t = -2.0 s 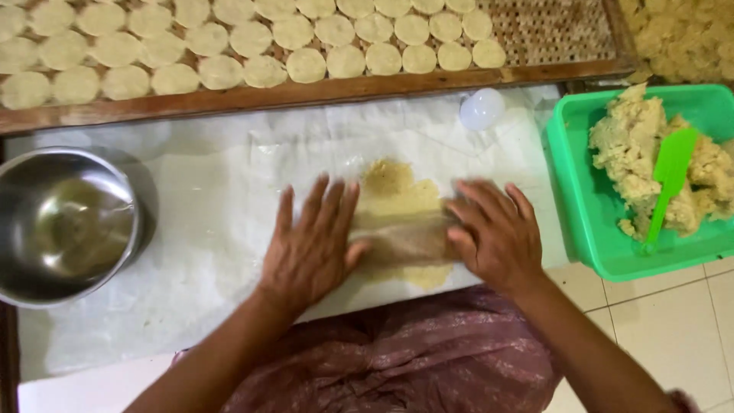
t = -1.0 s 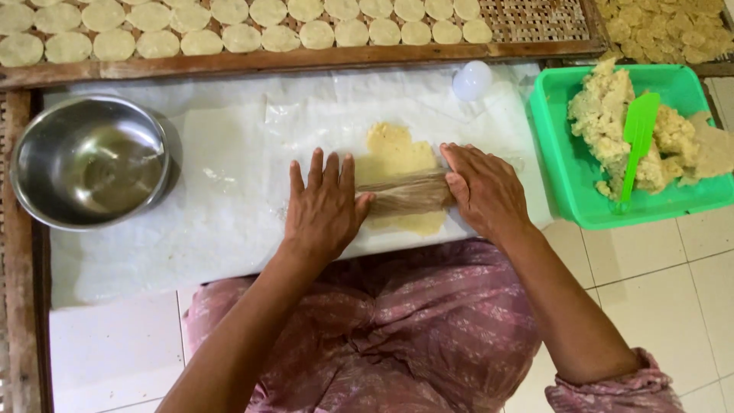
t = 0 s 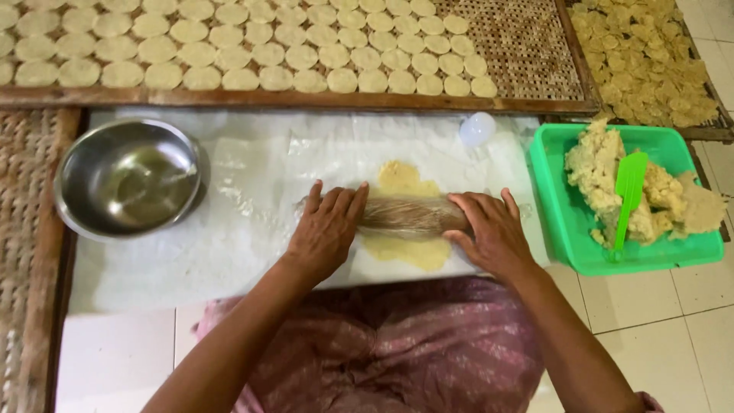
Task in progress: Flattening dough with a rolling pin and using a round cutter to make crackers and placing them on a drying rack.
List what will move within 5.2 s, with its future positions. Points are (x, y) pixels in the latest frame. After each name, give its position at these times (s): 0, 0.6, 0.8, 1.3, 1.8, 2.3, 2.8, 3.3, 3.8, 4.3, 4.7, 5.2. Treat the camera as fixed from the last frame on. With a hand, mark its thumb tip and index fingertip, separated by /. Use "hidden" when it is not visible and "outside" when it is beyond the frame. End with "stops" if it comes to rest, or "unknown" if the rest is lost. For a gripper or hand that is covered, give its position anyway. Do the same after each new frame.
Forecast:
plastic-wrapped wooden rolling pin: (408, 215) (396, 123) (399, 149) (412, 215) (409, 224) (411, 232) (410, 241) (404, 240) (427, 248) (520, 188) (492, 204) (492, 204)
small translucent round cutter cup: (477, 128) (477, 128) (477, 128) (477, 128) (477, 128) (477, 128) (477, 128) (477, 128) (477, 128) (477, 128) (477, 128) (462, 148)
left hand: (344, 223)/(362, 180) (365, 115)/(370, 59) (367, 150)/(369, 99) (379, 243)/(361, 197) (381, 195)/(366, 149) (376, 223)/(368, 179) (382, 236)/(371, 193) (387, 240)/(377, 192) (386, 229)/(369, 178) (367, 291)/(362, 245) (390, 307)/(395, 250) (416, 306)/(423, 276)
right hand: (447, 235)/(453, 196) (438, 113)/(439, 84) (434, 150)/(432, 120) (456, 203)/(445, 185) (432, 181)/(427, 153) (442, 208)/(425, 172) (449, 219)/(434, 179) (446, 222)/(447, 181) (445, 270)/(438, 227) (518, 230)/(553, 188) (479, 155)/(487, 116) (462, 160)/(464, 129)

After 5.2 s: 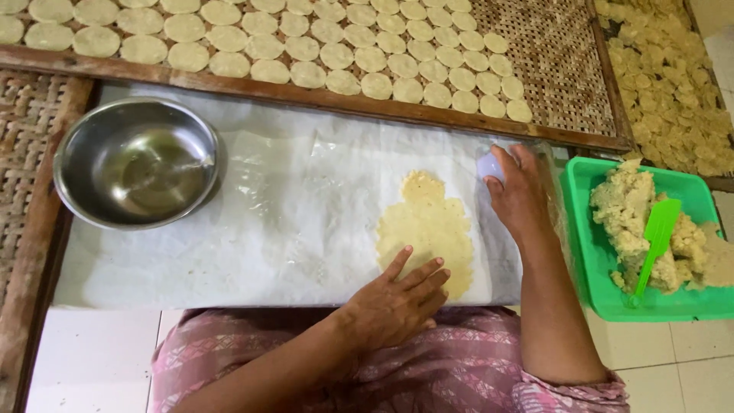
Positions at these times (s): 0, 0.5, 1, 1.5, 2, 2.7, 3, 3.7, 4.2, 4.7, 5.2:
small translucent round cutter cup: (491, 168) (407, 209) (392, 216) (394, 216) (396, 217) (397, 217) (402, 214) (427, 212) (430, 210) stops
left hand: (432, 328)/(441, 296) (441, 348)/(442, 326) (423, 334)/(418, 322) (418, 320)/(414, 307) (418, 322)/(416, 309) (419, 324)/(417, 310) (417, 326)/(417, 311) (416, 329)/(416, 308) (417, 326)/(419, 307) stops
right hand: (488, 179)/(496, 148) (414, 228)/(404, 192) (402, 235)/(389, 201) (406, 232)/(389, 201) (408, 230)/(391, 204) (399, 239)/(392, 201) (407, 234)/(397, 200) (431, 228)/(428, 191) stops

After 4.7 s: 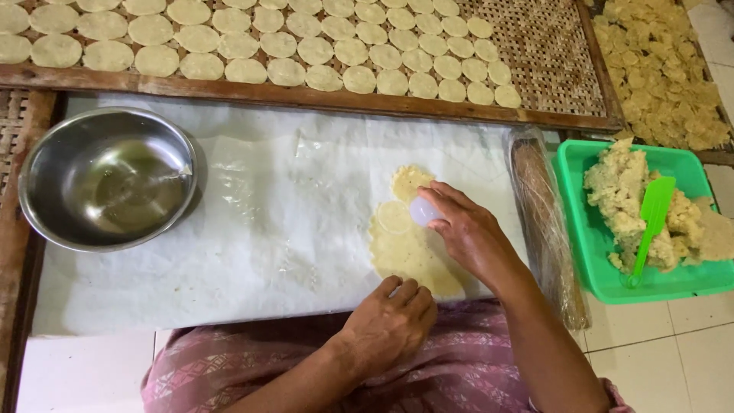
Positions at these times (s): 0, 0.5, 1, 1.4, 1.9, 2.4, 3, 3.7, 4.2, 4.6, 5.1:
small translucent round cutter cup: (425, 210) (425, 209) (431, 211) (491, 182) (393, 243) (383, 242) (384, 241) (387, 242) (437, 226) (422, 231) (421, 227)
left hand: (417, 328)/(418, 309) (418, 330)/(420, 311) (406, 310)/(419, 297) (300, 242)/(315, 214) (279, 246)/(284, 221) (289, 256)/(289, 222) (290, 254)/(290, 230) (291, 250)/(290, 226) (285, 243)/(291, 222) stops
right hand: (432, 224)/(421, 192) (428, 229)/(421, 190) (435, 225)/(429, 187) (490, 193)/(504, 154) (397, 263)/(384, 221) (387, 267)/(374, 224) (389, 264)/(374, 225) (390, 264)/(376, 224) (439, 244)/(435, 204) (424, 249)/(417, 208) (423, 246)/(414, 205)

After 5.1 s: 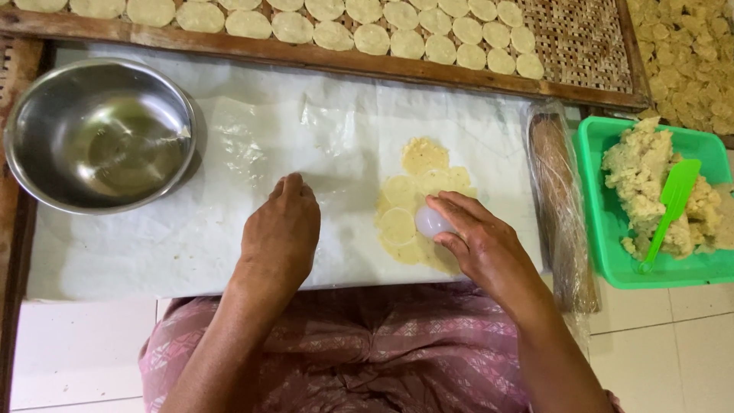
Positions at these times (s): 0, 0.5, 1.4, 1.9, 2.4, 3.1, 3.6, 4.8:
small translucent round cutter cup: (434, 220) (437, 227) (549, 197) (475, 219) (470, 215) (473, 215) (550, 216) (460, 255)
left hand: (287, 235)/(293, 204) (295, 217)/(298, 201) (293, 219)/(296, 207) (287, 228)/(293, 210) (290, 228)/(296, 207) (296, 227)/(302, 204) (291, 234)/(299, 212) (292, 234)/(299, 206)
right hand: (434, 240)/(427, 196) (438, 251)/(429, 210) (545, 214)/(568, 172) (474, 235)/(477, 194) (471, 229)/(472, 190) (475, 231)/(473, 192) (552, 236)/(570, 191) (462, 276)/(453, 239)

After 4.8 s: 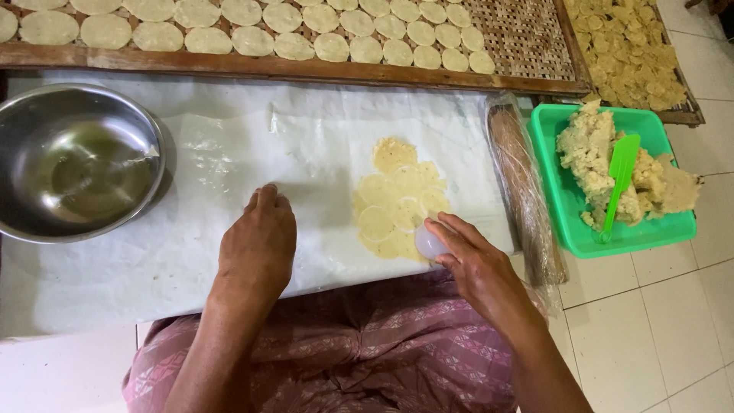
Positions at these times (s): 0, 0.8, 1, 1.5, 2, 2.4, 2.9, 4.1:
small translucent round cutter cup: (431, 240) (434, 245) (435, 243) (437, 240) (468, 167) hidden hidden hidden
larger yellow dough scrap: hidden hidden hidden hidden (393, 167) (393, 167) (383, 177) (411, 141)
left hand: (268, 239)/(273, 210) (268, 239)/(276, 203) (270, 236)/(274, 206) (269, 240)/(276, 208) (268, 232)/(275, 210) (278, 233)/(289, 196) (282, 236)/(295, 200) (350, 214)/(345, 182)
right hand: (436, 260)/(423, 226) (440, 264)/(423, 231) (435, 263)/(425, 224) (440, 258)/(430, 216) (466, 177)/(475, 142) (421, 175)/(401, 151) (389, 175)/(391, 171) (453, 168)/(450, 139)

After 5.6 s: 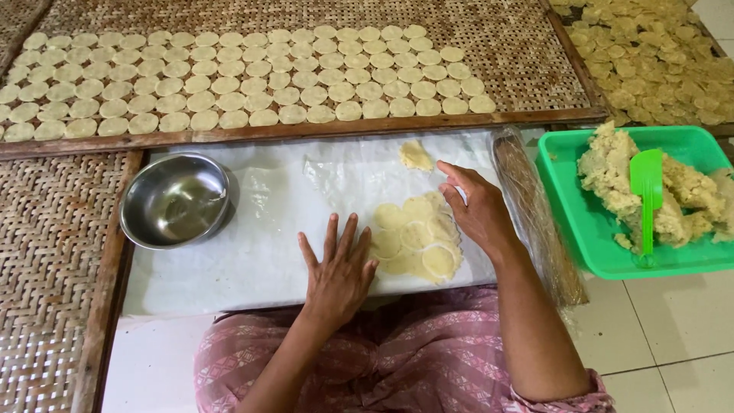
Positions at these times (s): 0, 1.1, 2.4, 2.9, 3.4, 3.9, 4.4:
small dough trimming: hidden hidden hidden (441, 304) (378, 249) (321, 200) (317, 195)
left hand: (375, 261)/(367, 230) (421, 312)/(390, 267) (416, 298)/(408, 264) (430, 315)/(441, 299) (368, 224)/(373, 215) (302, 212)/(327, 190) (288, 209)/(312, 178)
right hand: (444, 189)/(442, 163) (441, 193)/(440, 167) (440, 194)/(439, 170) (440, 196)/(438, 172) (429, 202)/(421, 182) (417, 233)/(387, 213) (421, 249)/(378, 235)

